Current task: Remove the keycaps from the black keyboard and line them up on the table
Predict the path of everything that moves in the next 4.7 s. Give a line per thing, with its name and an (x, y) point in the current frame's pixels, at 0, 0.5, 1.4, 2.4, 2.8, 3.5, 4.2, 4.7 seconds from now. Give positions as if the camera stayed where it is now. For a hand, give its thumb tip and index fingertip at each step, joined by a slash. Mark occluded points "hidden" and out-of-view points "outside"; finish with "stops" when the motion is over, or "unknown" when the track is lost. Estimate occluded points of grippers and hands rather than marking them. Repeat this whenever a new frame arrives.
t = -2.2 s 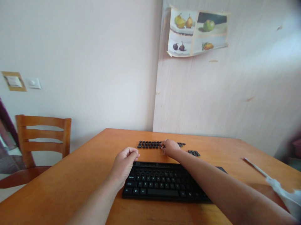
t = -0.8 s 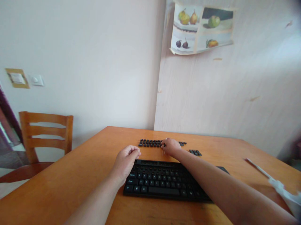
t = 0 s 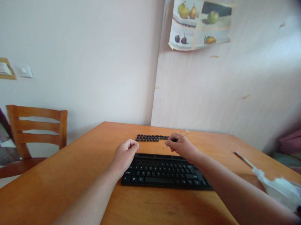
wire keycap puller with black handle: (175, 140) (170, 152) (171, 152) (180, 138) (181, 137) (175, 142) (171, 147) (176, 144)
black keycap: hidden (163, 164) (163, 164) (171, 147) (172, 143) (169, 147) (167, 148) (171, 142)
left hand: (139, 145)/(139, 147) (142, 148)/(142, 150) (146, 152)/(146, 155) (146, 137)/(142, 136) (167, 141)/(164, 139) (165, 147)/(162, 145) (164, 148)/(161, 143) (155, 143)/(153, 140)
right hand: (166, 142)/(168, 144) (162, 154)/(166, 159) (165, 155)/(167, 160) (172, 139)/(174, 144) (174, 136)/(175, 143) (167, 140)/(168, 144) (166, 148)/(163, 146) (170, 144)/(167, 142)

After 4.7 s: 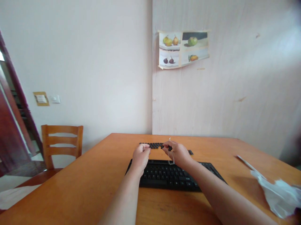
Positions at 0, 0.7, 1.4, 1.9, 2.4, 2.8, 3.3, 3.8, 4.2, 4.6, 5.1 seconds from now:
wire keycap puller with black handle: (170, 149) (167, 144) (164, 146) (164, 146) (164, 144) (170, 142) (169, 157) (165, 159) stops
left hand: (151, 149)/(151, 147) (150, 159)/(150, 161) stops
right hand: (165, 149)/(163, 148) (164, 147)/(164, 146) (163, 147)/(162, 147) (162, 148)/(162, 148) (161, 145)/(161, 145) (166, 144)/(164, 146) (162, 160)/(164, 165) (161, 162)/(165, 168) stops

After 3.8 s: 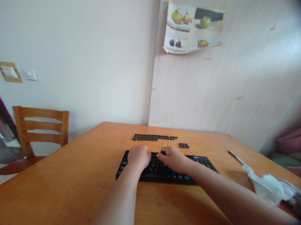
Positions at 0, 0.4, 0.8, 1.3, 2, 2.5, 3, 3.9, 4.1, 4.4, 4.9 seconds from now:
wire keycap puller with black handle: (163, 152) (165, 151) (165, 151) (165, 153) (173, 146) (174, 143) (169, 152) (169, 138) (167, 138) (164, 138) (162, 140)
black keycap: hidden hidden (159, 162) (159, 162) (162, 154) (160, 149) (160, 148) (165, 138) (163, 138) (160, 139) (159, 139)
left hand: (147, 152)/(146, 154) (147, 152)/(146, 154) (147, 152)/(146, 154) (147, 152)/(146, 155) (150, 150)/(152, 150) (161, 150)/(163, 145) (161, 149)/(160, 143) (147, 139)/(146, 139) stops
right hand: (159, 155)/(163, 161) (158, 154)/(161, 159) (160, 155)/(161, 160) (159, 156)/(161, 161) (165, 147)/(166, 152) (166, 141)/(164, 142) (162, 151)/(158, 148) (167, 139)/(166, 139) (165, 139)/(164, 140) (162, 140)/(162, 140) (161, 140)/(160, 140)

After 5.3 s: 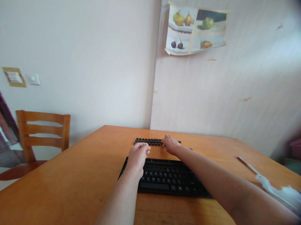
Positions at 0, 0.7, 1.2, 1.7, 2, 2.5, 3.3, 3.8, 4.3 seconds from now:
wire keycap puller with black handle: (165, 144) (166, 145) (166, 144) (176, 139) (181, 151) (175, 159) (176, 158) (183, 152) (181, 153)
black keycap: hidden hidden hidden hidden hidden hidden (167, 171) (169, 159) (167, 158)
left hand: (149, 145)/(149, 146) (149, 145)/(149, 146) (149, 145)/(149, 146) (150, 146)/(151, 148) (155, 149)/(155, 150) (156, 151)/(157, 153) (159, 154)/(159, 157) (163, 154)/(164, 153) (168, 160)/(168, 154)
right hand: (164, 145)/(163, 145) (164, 145)/(163, 145) (164, 145)/(163, 145) (169, 142)/(170, 143) (171, 153)/(174, 158) (167, 161)/(170, 166) (169, 161)/(171, 166) (174, 151)/(176, 157) (172, 151)/(172, 155)

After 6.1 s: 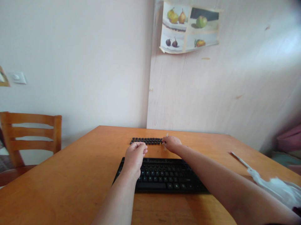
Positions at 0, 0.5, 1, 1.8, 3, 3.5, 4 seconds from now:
wire keycap puller with black handle: (166, 142) (165, 142) (166, 141) (180, 155) (183, 152) (183, 152) (176, 162)
left hand: (146, 145)/(146, 145) (146, 145)/(146, 146) (146, 145)/(147, 146) (154, 150)/(154, 152) (160, 153)/(160, 154) (167, 159)/(167, 155) (168, 159)/(166, 153)
right hand: (164, 144)/(163, 143) (163, 144)/(163, 143) (163, 142)/(163, 141) (171, 158)/(175, 162) (174, 151)/(178, 156) (173, 151)/(172, 153) (169, 161)/(166, 158)

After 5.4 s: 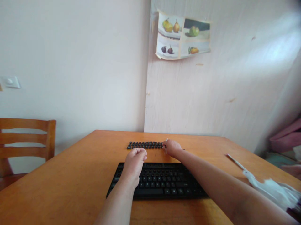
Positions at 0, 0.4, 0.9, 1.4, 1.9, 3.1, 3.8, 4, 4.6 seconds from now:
wire keycap puller with black handle: (166, 147) (167, 146) (177, 145) (176, 161) (177, 163) (183, 157) (177, 159) (177, 149) (170, 147)
black keycap: hidden hidden hidden (170, 175) (170, 175) (165, 163) (167, 157) (170, 148) (167, 146)
left hand: (148, 152)/(146, 152) (147, 152)/(147, 153) (150, 153)/(149, 154) (153, 156)/(153, 158) (155, 157)/(155, 160) (168, 163)/(167, 161) (162, 158)/(160, 154) (153, 153)/(153, 153) (150, 151)/(150, 152)
right hand: (164, 147)/(163, 147) (164, 146)/(163, 146) (170, 147)/(171, 149) (169, 162)/(173, 167) (171, 165)/(172, 170) (174, 156)/(172, 155) (171, 160)/(168, 157) (173, 150)/(170, 148) (168, 147)/(168, 147)

